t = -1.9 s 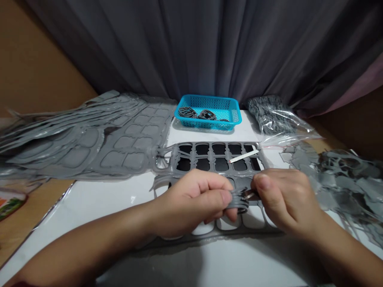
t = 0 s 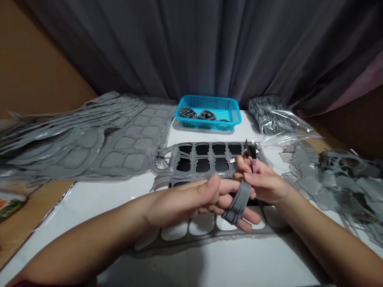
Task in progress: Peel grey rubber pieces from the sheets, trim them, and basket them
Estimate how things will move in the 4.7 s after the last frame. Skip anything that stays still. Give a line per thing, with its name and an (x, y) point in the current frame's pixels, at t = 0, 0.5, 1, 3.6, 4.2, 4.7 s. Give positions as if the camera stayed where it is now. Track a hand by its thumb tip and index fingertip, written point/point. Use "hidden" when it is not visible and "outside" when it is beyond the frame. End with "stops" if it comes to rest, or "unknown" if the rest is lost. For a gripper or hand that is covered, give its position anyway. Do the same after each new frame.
stack of grey rubber pieces: (238, 203) (238, 203) (208, 132) hidden hidden hidden
pink thread snips: (251, 158) (250, 159) (232, 158) (206, 137) (214, 135) (214, 135)
white craft knife: (233, 160) (233, 160) (233, 160) (233, 160) (233, 160) (302, 241)
grey rubber lattice sheet: (214, 182) (214, 182) (214, 182) (214, 182) (214, 182) (236, 196)
left hand: (224, 175)/(260, 197) (223, 166)/(262, 201) (214, 149)/(215, 133) (83, 233)/(99, 216) (188, 216)/(196, 199) (145, 246)/(154, 235)
right hand: (245, 177)/(250, 174) (246, 177)/(249, 175) (225, 160)/(227, 166) (207, 141)/(206, 135) (258, 164)/(251, 163) (287, 226)/(283, 224)

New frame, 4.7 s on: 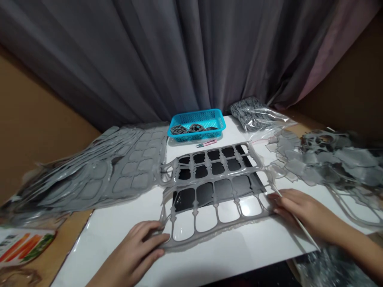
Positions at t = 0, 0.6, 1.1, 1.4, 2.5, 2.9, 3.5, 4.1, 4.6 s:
white craft knife: (294, 217) (344, 263) (278, 215) (276, 202) (251, 158) (241, 156) (270, 164) (265, 172) (269, 172)
grey rubber lattice sheet: (215, 185) (218, 211) (213, 199) (212, 195) (213, 187) (193, 184) (190, 182) (193, 186) (193, 186)
left hand: (161, 249)/(168, 240) (148, 274)/outside (169, 206)/(171, 196) (169, 195)/(166, 199) (168, 160)/(168, 158) (145, 152)/(144, 147) (240, 212)/(246, 189) unknown
right hand: (279, 207)/(276, 206) (298, 232)/(316, 240) (265, 197)/(269, 204) (269, 183)/(266, 189) (245, 154)/(246, 156) (227, 154)/(228, 154) (253, 173)/(250, 174) (253, 187)/(255, 188) (255, 185)/(257, 188)

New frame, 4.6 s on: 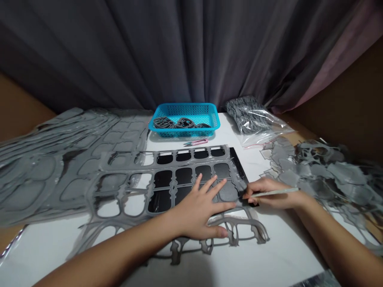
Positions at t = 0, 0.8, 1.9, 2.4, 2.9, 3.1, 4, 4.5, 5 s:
white craft knife: (271, 193) (261, 190) (206, 165) (156, 172) (251, 194) (248, 200) (253, 200) (242, 203) (224, 146)
left hand: (229, 240)/(237, 205) (230, 247)/(238, 207) (258, 242)/(247, 196) (272, 264)/(267, 212) (206, 246)/(217, 217) (206, 248)/(218, 214) (210, 248)/(222, 214) (211, 256)/(222, 217) (208, 271)/(223, 220)
right hand: (248, 202)/(250, 204) (238, 176)/(234, 176) (198, 174)/(199, 176) (151, 170)/(147, 175) (225, 201)/(224, 199) (225, 213)/(226, 213) (231, 209)/(232, 210) (217, 197)/(218, 198) (204, 161)/(210, 161)

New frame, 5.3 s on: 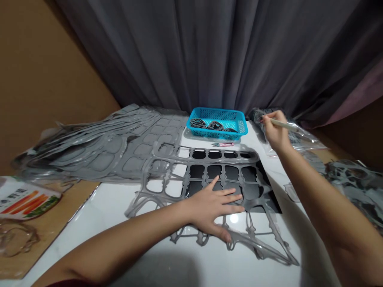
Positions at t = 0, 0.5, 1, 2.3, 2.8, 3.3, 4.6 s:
white craft knife: (279, 123) (258, 165) (251, 175) (249, 186) (251, 196) (252, 204) (297, 154)
grey rubber lattice sheet: (203, 191) (203, 191) (203, 191) (203, 191) (203, 191) (203, 191) (207, 198)
thin grey rubber strip: hidden hidden hidden hidden (221, 192) (221, 193) (270, 148)
left hand: (232, 248)/(247, 211) (219, 194)/(220, 169) (217, 176)/(216, 180) (221, 183)/(223, 172) (217, 209)/(222, 178) (218, 211)/(221, 176) (216, 215)/(225, 207)
right hand: (259, 117)/(263, 121) (245, 159)/(244, 161) (237, 174)/(237, 176) (239, 184)/(234, 194) (226, 204)/(225, 206) (228, 203)/(229, 209) (275, 141)/(277, 145)

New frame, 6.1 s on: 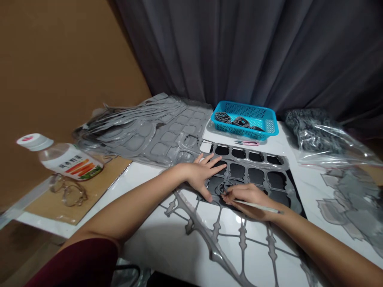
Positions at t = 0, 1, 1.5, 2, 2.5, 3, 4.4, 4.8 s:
white craft knife: (254, 205) (245, 186) (317, 143) (299, 181) (329, 191) (283, 244) (264, 200) (264, 204)
grey rubber lattice sheet: (229, 196) (226, 196) (225, 197) (225, 191) (258, 187) stops
thin grey rubber strip: (221, 190) (218, 185) (280, 139) hidden hidden hidden hidden hidden
left hand: (209, 205)/(225, 165) (215, 201)/(213, 203) (214, 211)/(217, 209) (213, 208)/(220, 204) (217, 184)/(221, 174) (229, 170)/(228, 158) (227, 206)/(235, 168) unknown
right hand: (230, 202)/(228, 208) (221, 186)/(226, 188) (303, 125)/(296, 127) (288, 166)/(289, 166) (317, 177)/(324, 176) (258, 210)/(265, 209) (241, 202)/(239, 203) (240, 201)/(239, 204)

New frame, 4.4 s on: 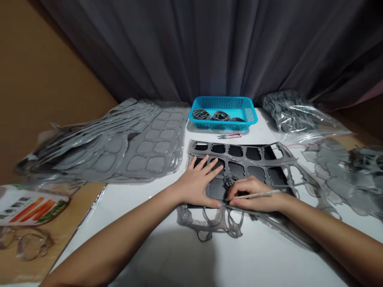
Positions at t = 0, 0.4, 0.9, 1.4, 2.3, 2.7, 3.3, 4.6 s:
white craft knife: (254, 195) (255, 199) (261, 195) (259, 201) (284, 137) (236, 181) (229, 197) (228, 196)
right hand: (232, 203)/(232, 204) (231, 202)/(231, 205) (237, 204)/(240, 205) (234, 205)/(235, 206) (255, 122)/(253, 125) (211, 187)/(212, 186) (205, 207)/(206, 208) (206, 203)/(207, 200)

